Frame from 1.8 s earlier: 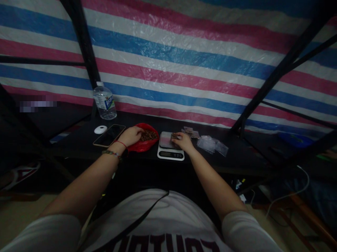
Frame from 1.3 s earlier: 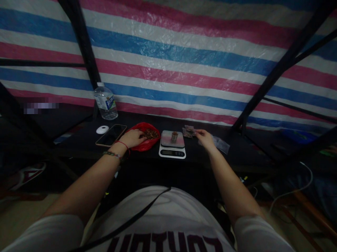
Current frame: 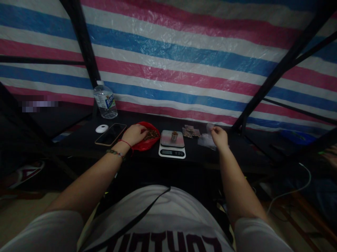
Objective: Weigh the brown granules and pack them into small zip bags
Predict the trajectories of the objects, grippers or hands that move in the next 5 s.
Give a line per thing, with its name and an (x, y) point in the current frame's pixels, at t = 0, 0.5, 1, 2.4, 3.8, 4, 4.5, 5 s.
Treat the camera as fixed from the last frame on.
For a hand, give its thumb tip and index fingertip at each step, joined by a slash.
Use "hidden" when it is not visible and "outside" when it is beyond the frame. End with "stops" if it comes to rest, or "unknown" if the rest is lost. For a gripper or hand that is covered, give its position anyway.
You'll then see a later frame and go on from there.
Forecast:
small clear measuring cup: (174, 137) (174, 137) (174, 137) hidden (175, 135) (175, 134) (170, 136) (168, 134)
small clear zip bag: (211, 130) (172, 147) (173, 150) (168, 141) (154, 136) (154, 136) (160, 140) (162, 138)
left hand: (149, 131)/(148, 132) (169, 140)/(169, 140) (168, 147)/(169, 148) (165, 148)/(167, 134) (159, 140)/(157, 131) (159, 141)/(157, 132) (165, 145)/(164, 135) (166, 144)/(165, 134)
right hand: (210, 129)/(210, 130) (175, 140)/(175, 143) (173, 144)/(171, 147) (173, 145)/(169, 144) (173, 138)/(175, 130) (173, 137)/(174, 131) (167, 142)/(167, 134) (168, 139)/(167, 123)

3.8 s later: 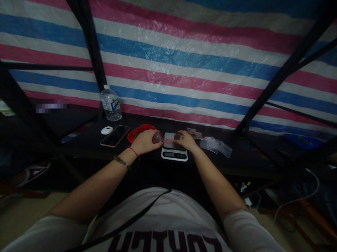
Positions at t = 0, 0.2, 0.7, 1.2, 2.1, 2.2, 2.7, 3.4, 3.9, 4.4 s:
small clear measuring cup: (177, 138) (178, 136) (172, 138) (171, 136) (158, 134) (157, 134) (152, 135) (151, 132) (152, 131) (154, 129)
small clear zip bag: (157, 139) (157, 139) (162, 142) (165, 140) (141, 134) (140, 135) (142, 134) (140, 127) (138, 126) (140, 129)
left hand: (162, 143)/(160, 134) (162, 143)/(160, 134) (168, 148)/(166, 137) (168, 146)/(168, 137) (145, 138)/(144, 137) (145, 141)/(144, 140) (145, 139)/(145, 137) (146, 130)/(146, 126) (143, 128)/(143, 124) (142, 131)/(145, 128)
right hand: (176, 140)/(177, 133) (176, 139)/(176, 134) (169, 144)/(169, 136) (171, 141)/(170, 126) (160, 136)/(156, 134) (159, 136)/(155, 136) (153, 141)/(148, 138) (149, 139)/(147, 132) (150, 136)/(149, 129) (151, 134)/(152, 128)

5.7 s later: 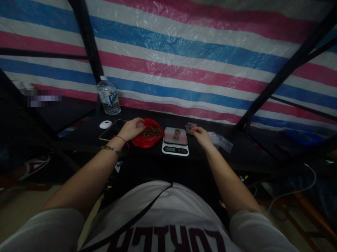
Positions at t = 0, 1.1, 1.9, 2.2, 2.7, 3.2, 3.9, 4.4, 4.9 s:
small clear zip bag: (140, 125) (142, 129) (147, 127) (149, 127) (149, 126) (150, 126) (152, 126) (153, 125) (153, 122)
left hand: (144, 127)/(144, 123) (144, 133)/(145, 131) (148, 132)/(147, 131) (149, 135)/(148, 133) (150, 132)/(149, 132) (151, 132)/(151, 133) (152, 131)/(152, 133) (153, 130)/(154, 130) (155, 126)/(157, 124)

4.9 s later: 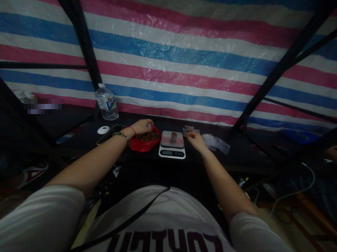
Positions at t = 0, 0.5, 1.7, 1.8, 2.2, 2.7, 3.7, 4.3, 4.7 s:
small clear zip bag: (150, 126) (155, 131) (162, 142) (161, 143) (157, 147) (154, 155) (170, 148) stops
left hand: (152, 130)/(153, 128) (162, 134)/(160, 130) (169, 147)/(166, 141) (168, 146)/(165, 139) (166, 142)/(164, 135) (161, 149)/(169, 144) (170, 145)/(170, 142) (164, 137)/(163, 137) (164, 139)/(161, 140)

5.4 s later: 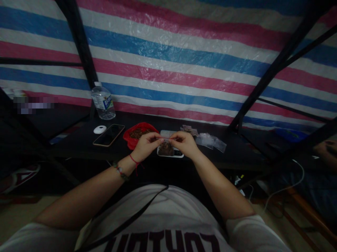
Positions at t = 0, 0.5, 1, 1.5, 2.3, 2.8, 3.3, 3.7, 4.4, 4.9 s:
small clear measuring cup: hidden hidden hidden hidden (173, 135) (173, 138) (174, 138) (174, 137) (156, 131) (151, 134)
small clear zip bag: (166, 147) (165, 148) (162, 142) (196, 116) (195, 126) stops
left hand: (165, 140)/(163, 140) (166, 143)/(164, 143) (160, 135)/(158, 135) (146, 132)/(147, 129) (159, 137)/(158, 133) (155, 133)/(153, 132) (156, 134)/(155, 133) (152, 130)/(150, 129) (149, 135)/(150, 136) (146, 138)/(146, 136)
right hand: (168, 141)/(168, 141) (166, 143)/(166, 143) (167, 139)/(168, 137) (198, 116)/(198, 119) (171, 137)/(169, 131) (172, 140)/(169, 132) (172, 141)/(170, 133) (171, 139)/(170, 132) (156, 132)/(155, 132) (152, 138)/(147, 135)

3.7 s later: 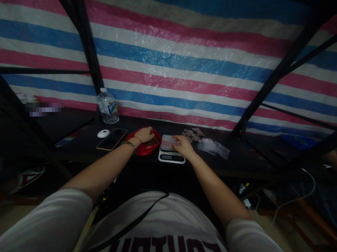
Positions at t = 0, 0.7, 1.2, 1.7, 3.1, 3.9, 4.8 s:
small clear measuring cup: (176, 142) (158, 136) (152, 138) (151, 136) (150, 135) (151, 135) (173, 139)
left hand: (154, 134)/(152, 134) (150, 140)/(152, 141) (148, 143)/(148, 141) (147, 139)/(149, 136) (149, 136)/(150, 133) (147, 133)/(147, 133) (145, 138)/(148, 137)
right hand: (173, 145)/(172, 137) (158, 137)/(157, 136) (154, 143)/(149, 140) (150, 142)/(147, 139) (149, 139)/(146, 134) (150, 140)/(147, 131) (171, 141)/(171, 135)

